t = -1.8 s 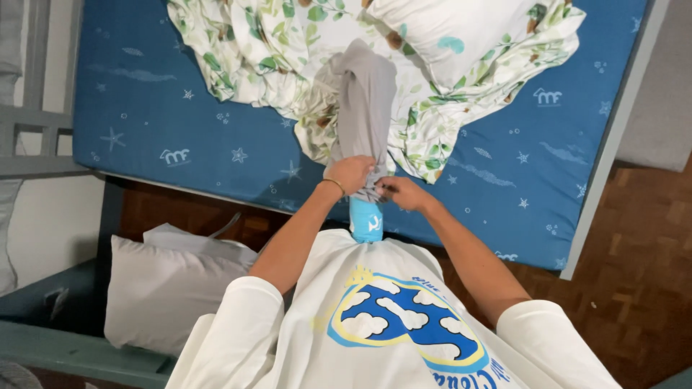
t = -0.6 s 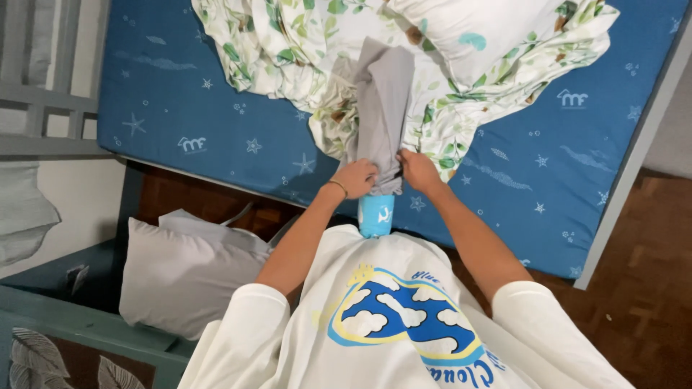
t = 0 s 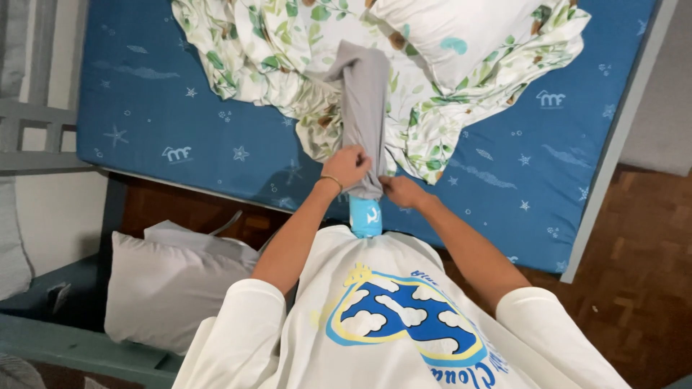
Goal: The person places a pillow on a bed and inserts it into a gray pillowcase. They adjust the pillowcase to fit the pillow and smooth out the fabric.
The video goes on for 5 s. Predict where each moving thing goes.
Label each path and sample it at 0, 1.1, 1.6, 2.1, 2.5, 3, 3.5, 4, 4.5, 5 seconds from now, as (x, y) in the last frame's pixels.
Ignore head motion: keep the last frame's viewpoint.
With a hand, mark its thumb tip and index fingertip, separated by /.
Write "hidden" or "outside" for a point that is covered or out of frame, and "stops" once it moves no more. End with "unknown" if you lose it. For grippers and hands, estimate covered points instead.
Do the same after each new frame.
gray pillowcase: (363, 117) (368, 121) (370, 124) (366, 119) (366, 121) (355, 138) (357, 129) (352, 131) (358, 138) (373, 155)
blue cloud-print pillow: (365, 216) (368, 220) (367, 224) (368, 218) (365, 225) (357, 233) (356, 222) (358, 224) (357, 230) (358, 246)
left hand: (370, 164)/(361, 163) (369, 159)/(363, 163) (369, 163)/(365, 162) (374, 179)/(376, 175) (364, 151)/(365, 152) (339, 113)/(338, 115) (343, 84)/(343, 82) (338, 99)/(338, 97) (341, 99)/(343, 98) (376, 138)/(372, 133)
right hand: (385, 189)/(381, 188) (386, 141)/(387, 143) (389, 184)/(386, 178) (389, 155)/(390, 155) (384, 132)/(388, 131) (373, 143)/(373, 143) (369, 169)/(366, 164) (363, 134)/(363, 118) (380, 147)/(376, 147) (383, 189)/(383, 188)

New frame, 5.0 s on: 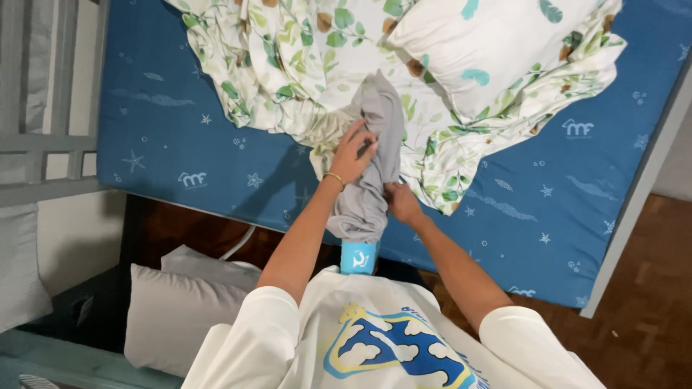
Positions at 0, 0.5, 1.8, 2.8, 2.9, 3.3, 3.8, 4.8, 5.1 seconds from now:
gray pillowcase: (374, 162) (390, 150) (395, 134) (367, 129) (363, 128) (357, 136) (363, 144) (370, 139) (377, 143)
blue cloud-print pillow: (358, 256) (370, 249) (377, 253) (372, 254) (379, 255) (374, 247) (372, 249) (380, 245) (378, 248)
left hand: (376, 146)/(373, 140) (388, 179)/(373, 157) (334, 151)/(324, 143) (370, 143)/(362, 144) (369, 144)/(366, 152) (369, 164)/(364, 157) (361, 185)/(362, 181) (365, 212)/(365, 210) (366, 222)/(368, 222)
right hand: (384, 196)/(384, 195) (397, 181)/(403, 171) (437, 180)/(443, 156) (363, 212)/(382, 164) (367, 213)/(384, 167) (380, 197)/(380, 176) (383, 207)/(383, 202) (399, 201)/(398, 202) (401, 213)/(400, 213)

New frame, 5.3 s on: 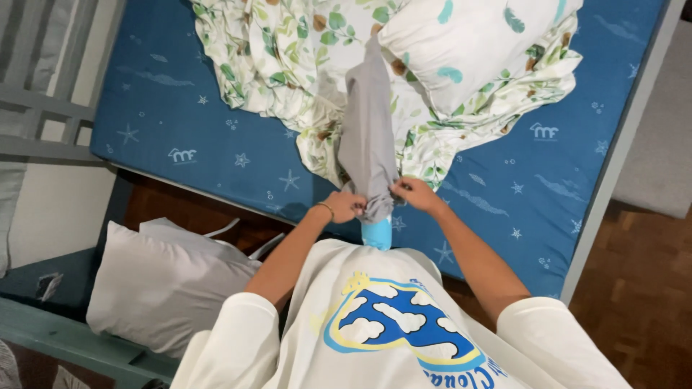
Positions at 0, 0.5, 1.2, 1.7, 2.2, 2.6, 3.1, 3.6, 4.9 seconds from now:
gray pillowcase: (369, 132) (365, 129) (377, 141) (383, 144) (381, 141) (383, 142) (385, 150) (394, 143) (378, 123)
left hand: (361, 211)/(363, 210) (365, 168)/(358, 169) (373, 187)/(368, 190) (377, 201)/(372, 205) (375, 202)/(370, 204) (369, 196)/(365, 199) (366, 202)/(361, 205) (384, 210)/(383, 210) (326, 99)/(311, 85)
right hand: (392, 189)/(395, 191) (384, 172)/(386, 167) (398, 199)/(396, 200) (401, 200)/(401, 198) (395, 175)/(400, 173) (401, 174)/(403, 175) (399, 193)/(400, 192) (389, 170)/(414, 170) (421, 167)/(430, 143)

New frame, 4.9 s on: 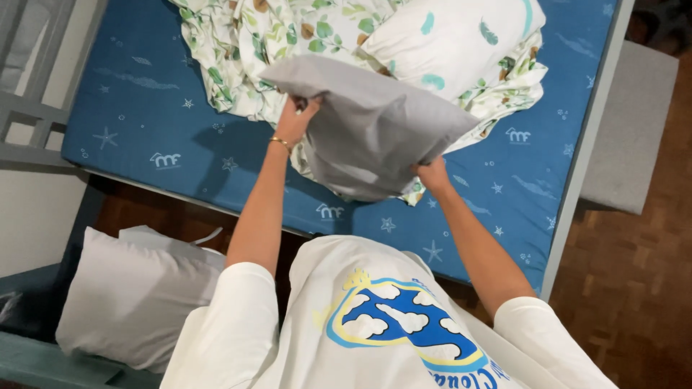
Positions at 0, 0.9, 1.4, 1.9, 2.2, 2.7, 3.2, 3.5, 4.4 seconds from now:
gray pillowcase: (370, 128) (374, 133) (375, 135) (372, 137) (373, 141) (365, 141) (371, 137) (367, 136) (377, 136)
left hand: (322, 102)/(306, 89) (319, 78)/(316, 91) (309, 77)/(315, 83) (334, 82)/(328, 72) (328, 75)/(324, 77) (305, 76)/(309, 85) (321, 110)/(318, 104) (302, 126)/(299, 123) (338, 90)/(336, 82)
right hand: (410, 170)/(418, 147) (440, 122)/(450, 111) (431, 119)/(439, 111) (442, 121)/(442, 117) (443, 119)/(440, 115) (417, 134)/(425, 116) (429, 123)/(432, 108) (435, 123)/(434, 109) (456, 125)/(456, 115)

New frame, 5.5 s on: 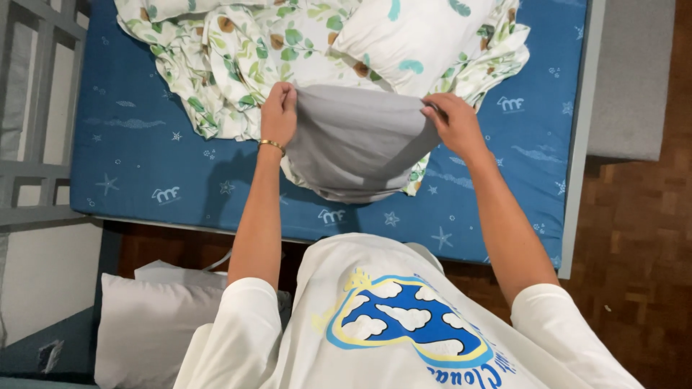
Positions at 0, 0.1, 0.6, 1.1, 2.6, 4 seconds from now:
left hand: (293, 90)/(294, 90) (297, 94)/(295, 93) (326, 104)/(325, 98) (331, 110)/(323, 105) (342, 124)/(330, 105) (342, 108)/(340, 108)
right hand: (423, 110)/(422, 102) (422, 111)/(422, 104) (418, 118)/(418, 114) (416, 116)/(418, 112) (402, 149)/(412, 107) (400, 114)/(406, 105)

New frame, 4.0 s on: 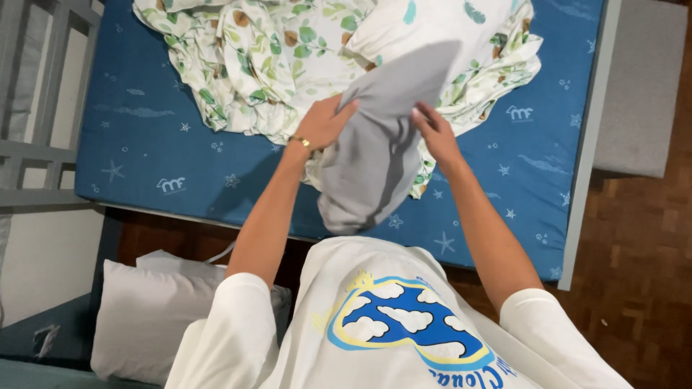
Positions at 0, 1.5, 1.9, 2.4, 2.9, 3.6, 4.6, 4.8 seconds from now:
gray pillowcase: (375, 140) (346, 143) (347, 136) (347, 137) (352, 139) (353, 128) (369, 104) (374, 102)
blue cloud-print pillow: hidden hidden hidden hidden hidden (368, 212) (356, 187) (354, 179)
left hand: (356, 104)/(353, 104) (365, 191)/(355, 177) (356, 199)/(353, 190) (360, 193)/(360, 184) (375, 217)/(374, 211) (376, 180)/(379, 172) (343, 165)/(340, 147) (339, 138)/(338, 124)
right hand: (413, 112)/(418, 104) (367, 188)/(375, 161) (376, 206)/(382, 174) (380, 206)/(378, 200) (374, 179)/(387, 176) (377, 168)/(386, 157) (427, 110)/(410, 116) (428, 109)/(414, 117)

